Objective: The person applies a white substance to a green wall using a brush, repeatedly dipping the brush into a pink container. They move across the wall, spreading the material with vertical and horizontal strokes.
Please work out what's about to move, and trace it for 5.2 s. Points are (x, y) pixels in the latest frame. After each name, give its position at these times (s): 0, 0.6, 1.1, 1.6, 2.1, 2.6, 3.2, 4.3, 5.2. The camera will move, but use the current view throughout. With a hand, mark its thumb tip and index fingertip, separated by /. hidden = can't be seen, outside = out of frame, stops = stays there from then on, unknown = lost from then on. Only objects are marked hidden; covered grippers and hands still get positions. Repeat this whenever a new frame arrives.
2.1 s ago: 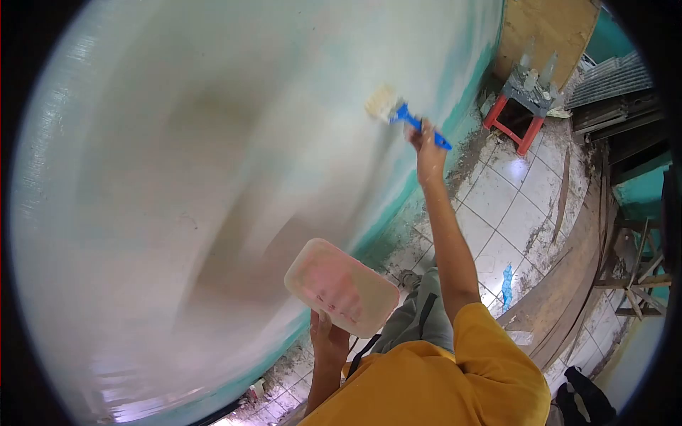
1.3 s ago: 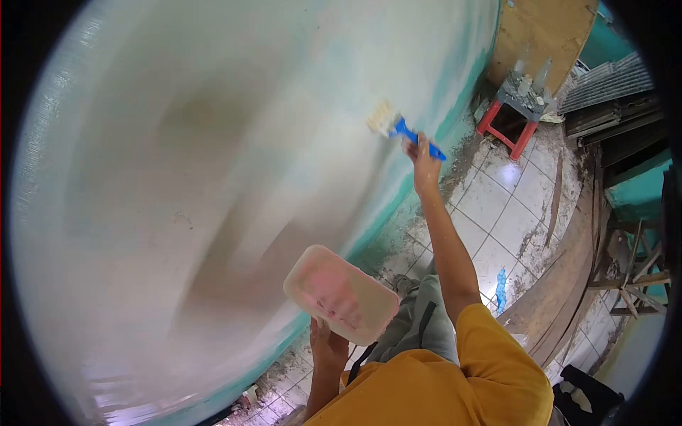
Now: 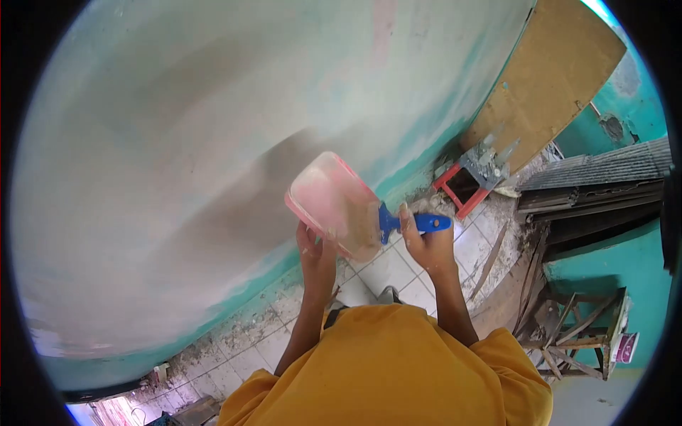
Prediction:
paintbrush with blue handle: (392, 223) (471, 194) (457, 199) (460, 188) (401, 106) (348, 146) (335, 61) (340, 188) (328, 196)
pink plastic container: (335, 207) (396, 191) (406, 188) (390, 199) (328, 217) (263, 240) (260, 244) (262, 258) (261, 258)
left hand: (330, 232)/(310, 214) (400, 211)/(371, 201) (415, 211)/(380, 199) (395, 218)/(361, 212) (324, 237)/(305, 228) (252, 259)/(244, 249) (246, 263)/(243, 250) (246, 273)/(242, 265) (245, 274)/(245, 265)
right hand: (404, 211)/(406, 221) (483, 183)/(478, 191) (469, 189)/(466, 196) (473, 177)/(469, 188) (433, 113)/(423, 112) (368, 146)/(363, 146) (371, 73)/(358, 66) (352, 187)/(347, 186) (338, 194)/(335, 196)

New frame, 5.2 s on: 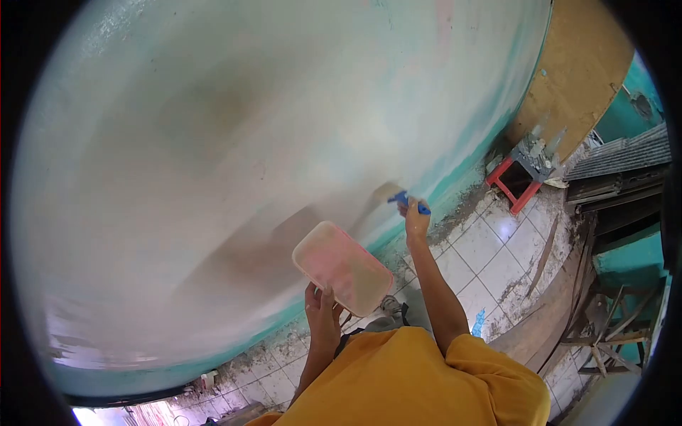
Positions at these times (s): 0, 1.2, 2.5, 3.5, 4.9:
paintbrush with blue handle: (401, 198) (393, 118) (392, 179) (398, 142) (493, 227)
pink plastic container: (342, 268) (331, 273) (333, 273) (345, 271) (442, 215)
left hand: (327, 287)/(323, 277) (312, 293)/(313, 281) (314, 292)/(316, 281) (326, 290)/(325, 279) (456, 245)/(416, 228)
right hand: (411, 196)/(407, 198) (422, 135)/(407, 126) (403, 180)/(397, 178) (420, 158)/(408, 152) (501, 213)/(496, 222)

